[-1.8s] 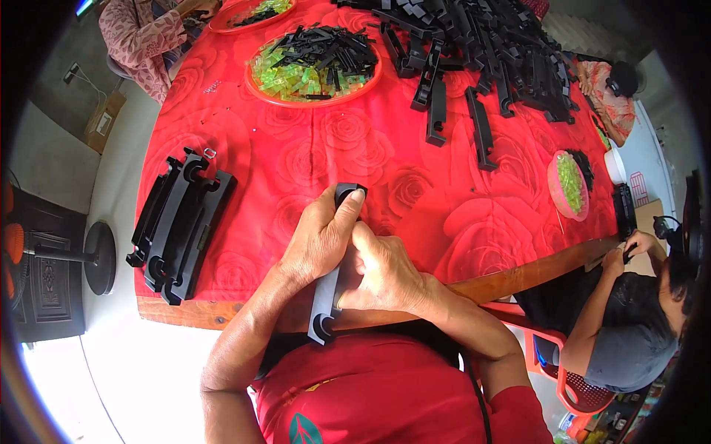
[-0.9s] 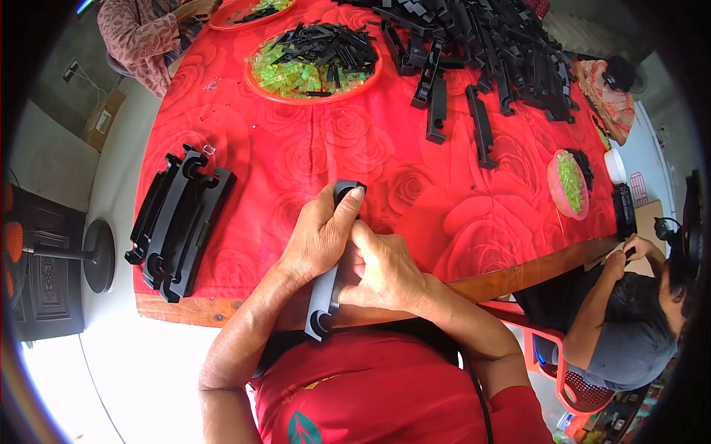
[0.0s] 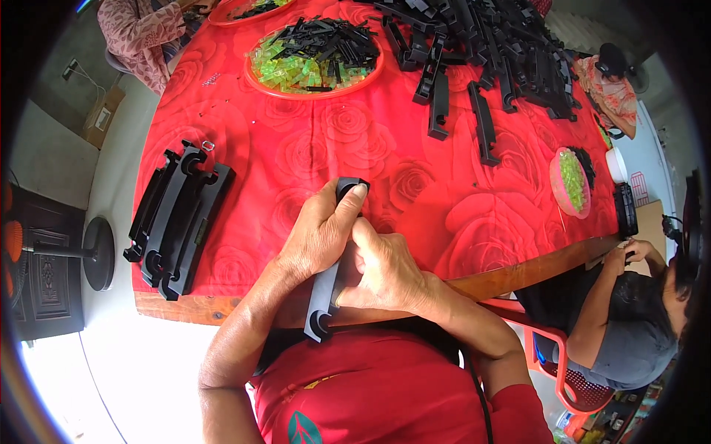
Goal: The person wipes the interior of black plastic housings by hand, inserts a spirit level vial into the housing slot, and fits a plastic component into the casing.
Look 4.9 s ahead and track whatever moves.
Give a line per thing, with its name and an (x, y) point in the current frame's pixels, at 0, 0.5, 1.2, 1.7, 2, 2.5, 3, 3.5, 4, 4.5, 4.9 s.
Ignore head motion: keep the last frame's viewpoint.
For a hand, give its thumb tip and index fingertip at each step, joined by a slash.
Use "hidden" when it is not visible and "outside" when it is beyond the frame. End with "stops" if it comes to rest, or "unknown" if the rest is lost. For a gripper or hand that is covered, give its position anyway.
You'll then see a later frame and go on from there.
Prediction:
black plastic level housing: (330, 260) (331, 260) (333, 256) (332, 261) (332, 259) (335, 209) (381, 244) (386, 256) (390, 260) (392, 274) (397, 258)
left hand: (359, 187)/(354, 200) (359, 189)/(355, 202) (356, 185)/(351, 198) (358, 190)/(360, 204) (360, 188)/(362, 198) (344, 207)/(343, 204) (382, 246)/(395, 240) (383, 261)/(390, 263) (387, 274)/(395, 263) (389, 283)/(402, 268) (385, 280)/(399, 246)
right hand: (334, 288)/(349, 236) (334, 290)/(349, 238) (340, 283)/(351, 236) (336, 290)/(350, 237) (336, 286)/(352, 235) (365, 240)/(374, 190) (410, 195)/(405, 163) (425, 203)/(416, 176) (433, 210)/(433, 189) (439, 230)/(444, 209) (454, 204)/(456, 192)

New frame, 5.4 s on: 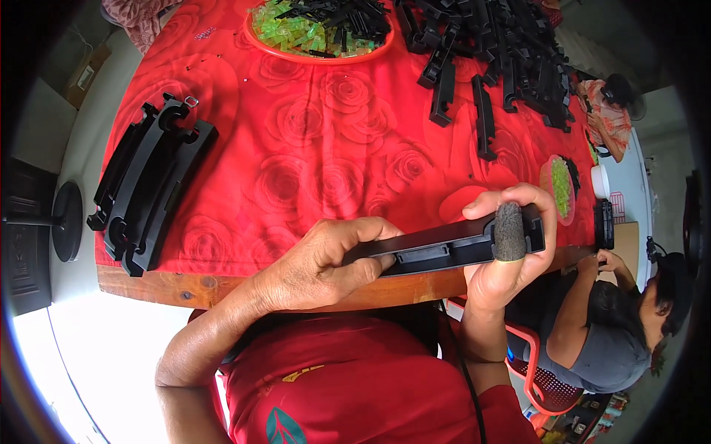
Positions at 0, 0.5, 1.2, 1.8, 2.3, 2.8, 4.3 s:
black plastic level housing: (420, 252) (427, 264) (431, 272) (396, 272) (398, 273) (397, 272) (382, 237)
left hand: (381, 265)/(402, 251) (383, 274)/(403, 263) (384, 283)/(408, 265) (385, 278)/(406, 259) (385, 279)/(403, 270) (396, 282)/(407, 263) (374, 247)/(375, 230)
right hand: (501, 202)/(510, 191) (516, 217)/(517, 200) (528, 236)/(523, 215) (453, 246)/(472, 229) (455, 257)/(474, 234) (445, 245)/(470, 232) (425, 217)/(434, 194)

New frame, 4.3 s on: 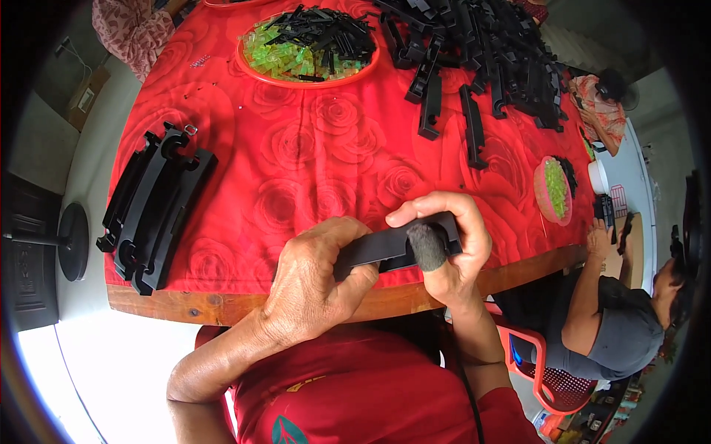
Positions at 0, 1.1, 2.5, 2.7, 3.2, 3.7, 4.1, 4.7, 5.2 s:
black plastic level housing: (372, 252) (372, 244) (350, 237) (345, 236) (344, 239) (317, 252) (321, 251) (318, 249) (321, 238)
left hand: (366, 262)/(367, 246) (354, 253)/(354, 244) (348, 242)/(343, 234) (346, 240)/(339, 232) (348, 242)/(341, 234) (336, 257)/(328, 238) (334, 259)/(327, 239) (334, 257)/(326, 240) (315, 247)/(308, 227)
right hand: (411, 232)/(419, 209) (430, 199)/(429, 193) (397, 196)/(396, 192) (393, 195)/(394, 191) (390, 198)/(392, 197) (365, 258)/(357, 226) (364, 254)/(356, 234) (364, 248)/(353, 230) (367, 245)/(357, 226)

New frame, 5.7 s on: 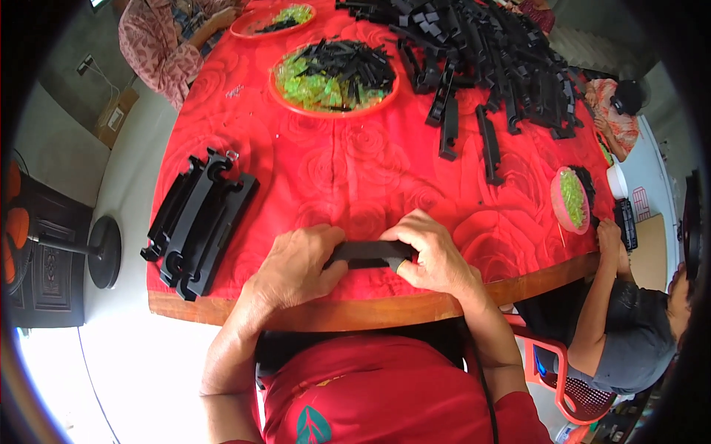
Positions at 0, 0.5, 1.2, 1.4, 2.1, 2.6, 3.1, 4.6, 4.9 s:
black plastic level housing: (355, 255) (357, 257) (360, 257) (358, 255) (342, 267) (176, 205) (183, 204) stops
left hand: (340, 264)/(336, 250) (336, 263)/(339, 247) (345, 265)/(342, 255) (339, 261)/(343, 250) (311, 282)/(315, 259) (173, 211)/(156, 201) (252, 245)/(237, 222) (301, 318)/(307, 303) (308, 312)/(316, 286)
right hand: (397, 257)/(388, 242) (401, 260)/(391, 243) (404, 257)/(393, 243) (402, 256)/(392, 242) (395, 273)/(382, 238) (371, 264)/(372, 260) (353, 288)/(373, 281) (345, 273)/(347, 271) (346, 274)/(346, 270)

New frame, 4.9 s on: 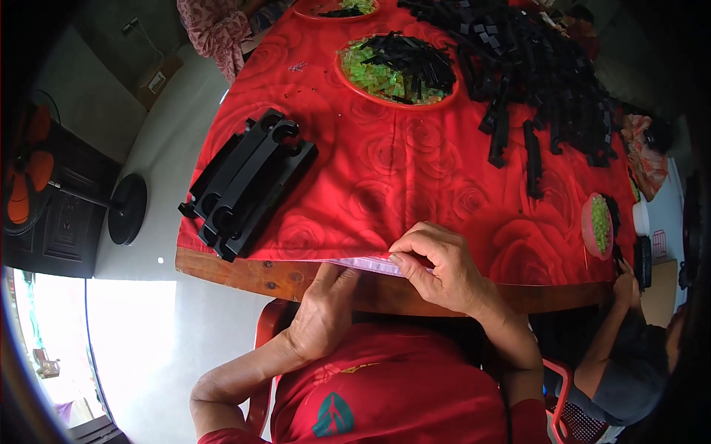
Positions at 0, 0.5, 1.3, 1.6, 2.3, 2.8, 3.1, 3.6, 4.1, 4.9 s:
black plastic level housing: (532, 160) (532, 160) (532, 160) (532, 160) (532, 160) (540, 163) (480, 217) (415, 256) (419, 255) (411, 256)
left hand: (346, 290)/(359, 265) (336, 278)/(335, 270) (346, 282)/(348, 259) (322, 305)/(318, 281) (330, 277)/(328, 240) (343, 293)/(342, 252) (362, 257)/(365, 205) (395, 249)/(394, 238) (401, 254)/(402, 246) (403, 262)/(403, 251)
right hand: (395, 256)/(396, 252) (394, 263)/(395, 258) (388, 272)/(389, 267) (386, 283)/(385, 274) (460, 218)/(466, 208) (537, 191)/(550, 181) (507, 240)/(509, 229) (448, 275)/(447, 250) (434, 112)/(435, 107) (404, 98)/(404, 91)

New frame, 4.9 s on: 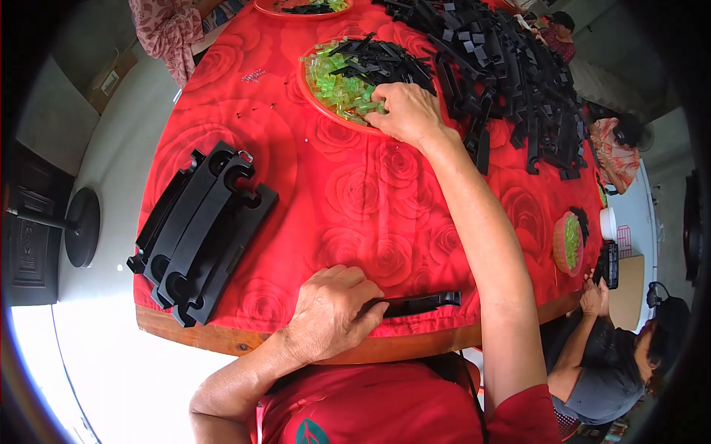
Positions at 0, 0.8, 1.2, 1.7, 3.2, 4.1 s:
green spirit level vial: hidden (422, 285) (400, 305) stops
left hand: (379, 308)/(378, 298) (377, 307)/(381, 286) (380, 315)/(393, 294) (383, 312)/(385, 293) (358, 312)/(364, 298) (358, 313)/(367, 294)
right hand: (375, 114)/(375, 105) (431, 288)/(431, 275) (417, 310)/(417, 296) (413, 312)/(412, 301) (415, 308)/(415, 298) (416, 302)/(419, 286)

